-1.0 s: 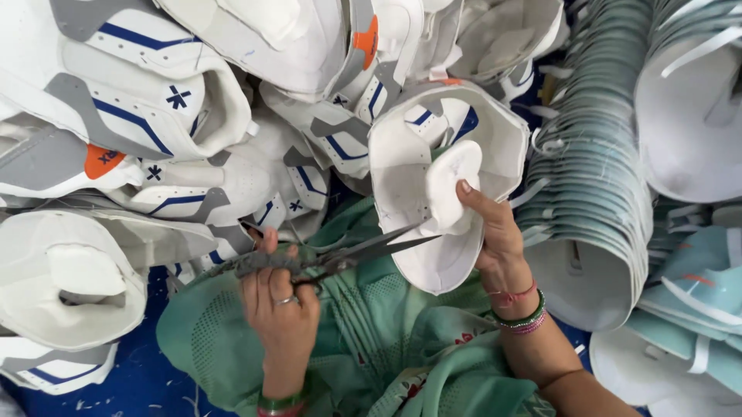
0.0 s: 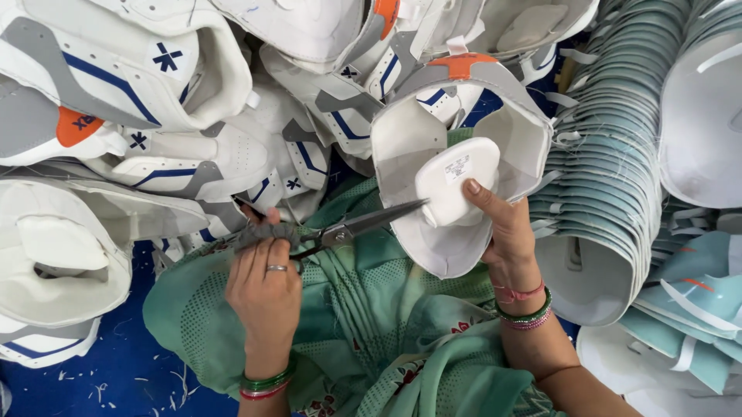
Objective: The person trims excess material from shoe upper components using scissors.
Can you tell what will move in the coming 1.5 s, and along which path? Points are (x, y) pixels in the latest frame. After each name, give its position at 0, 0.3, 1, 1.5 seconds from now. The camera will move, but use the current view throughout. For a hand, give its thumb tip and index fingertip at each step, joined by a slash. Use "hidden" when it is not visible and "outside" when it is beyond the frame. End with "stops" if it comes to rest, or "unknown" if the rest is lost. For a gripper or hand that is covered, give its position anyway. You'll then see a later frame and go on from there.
large metal scissors: (333, 235) (334, 235) (55, 400) outside
white shoe upper with grey and orange heel: (460, 168) (444, 171) (177, 251) hidden
left hand: (279, 258)/(281, 243) (281, 264)/(283, 249) (153, 365)/(147, 355) (164, 364)/(157, 365)
right hand: (470, 184)/(478, 150) (496, 175)/(480, 147) (459, 203)/(423, 174) (289, 76)/(275, 5)

